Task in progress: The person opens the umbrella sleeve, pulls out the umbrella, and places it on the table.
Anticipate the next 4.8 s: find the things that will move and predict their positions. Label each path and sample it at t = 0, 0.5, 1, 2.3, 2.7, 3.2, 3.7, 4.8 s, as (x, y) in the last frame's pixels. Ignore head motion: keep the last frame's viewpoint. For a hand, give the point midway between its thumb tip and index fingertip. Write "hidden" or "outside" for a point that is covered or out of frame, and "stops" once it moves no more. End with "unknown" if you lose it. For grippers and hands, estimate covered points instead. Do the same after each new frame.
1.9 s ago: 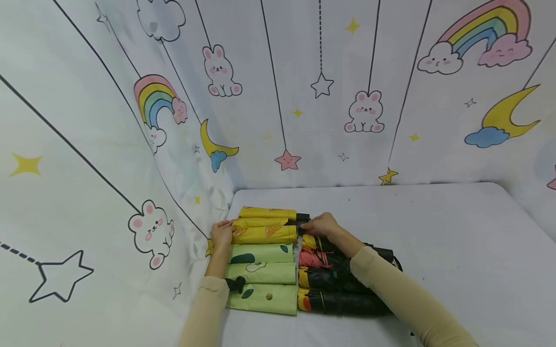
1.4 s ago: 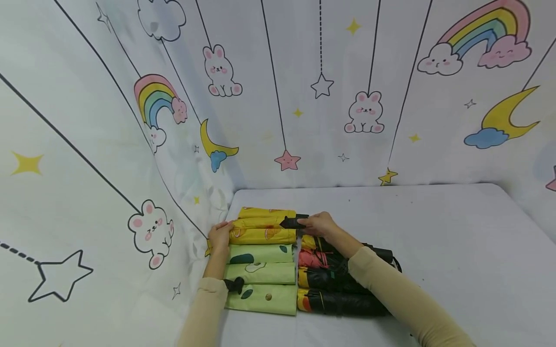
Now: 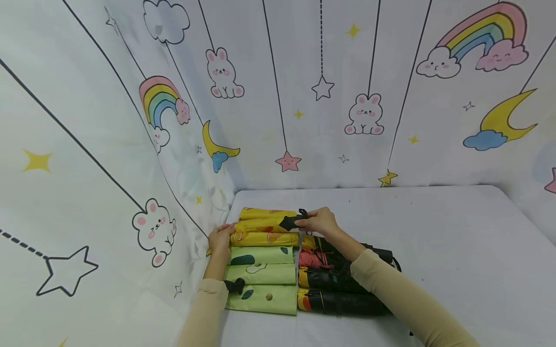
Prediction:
black and yellow folded umbrella: (291, 223) (293, 221) (294, 222) (302, 223) (304, 223) (307, 223) (311, 223) (319, 224)
right hand: (302, 219) (307, 216) (312, 217) (325, 218) (329, 217) (334, 217) (338, 218) (353, 222)

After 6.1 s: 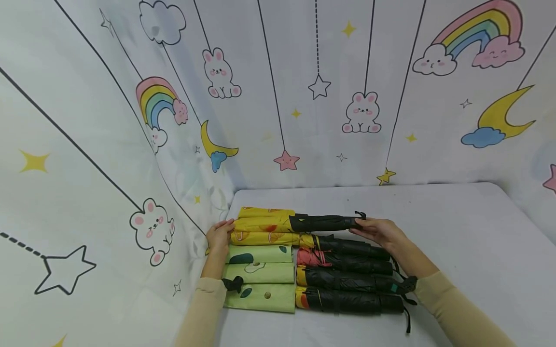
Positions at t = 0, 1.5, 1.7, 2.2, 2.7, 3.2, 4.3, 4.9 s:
black and yellow folded umbrella: (324, 223) (339, 228) (342, 228) (344, 230) stops
left hand: (231, 222) (231, 225) (230, 225) (230, 223) (229, 222) (231, 218) (236, 209) (239, 211)
right hand: (359, 222) (381, 229) (383, 231) (386, 234) (385, 234) (370, 219) (326, 213) (311, 217)

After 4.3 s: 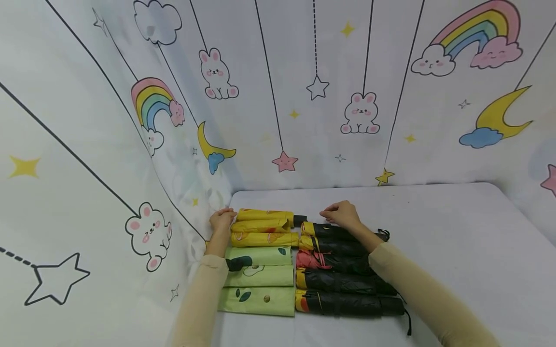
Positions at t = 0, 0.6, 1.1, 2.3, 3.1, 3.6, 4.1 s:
right hand: (325, 214) (310, 218) (305, 219) (303, 219) (298, 208) (301, 206) (304, 206)

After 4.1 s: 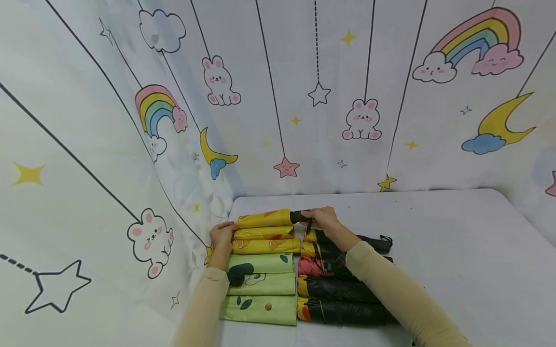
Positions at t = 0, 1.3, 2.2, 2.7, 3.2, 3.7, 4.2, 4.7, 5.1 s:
black and yellow folded umbrella: (299, 216) (303, 215) (308, 215) (311, 215) (312, 216) (315, 217) (319, 218) (323, 218) (325, 217)
right hand: (306, 211) (316, 210) (325, 211) (331, 211) (334, 212) (339, 213) (346, 214) (352, 214) (358, 215)

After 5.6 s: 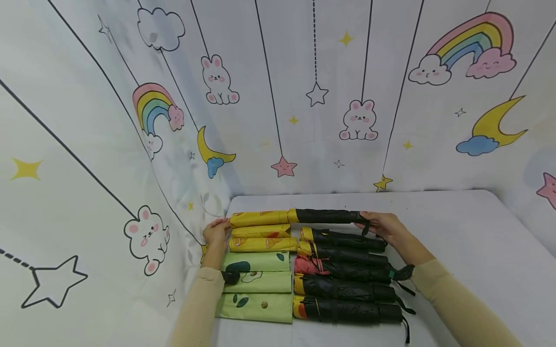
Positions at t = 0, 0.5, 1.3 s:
black and yellow folded umbrella: (327, 216) (331, 218) (339, 224)
right hand: (364, 215) (368, 217) (375, 222)

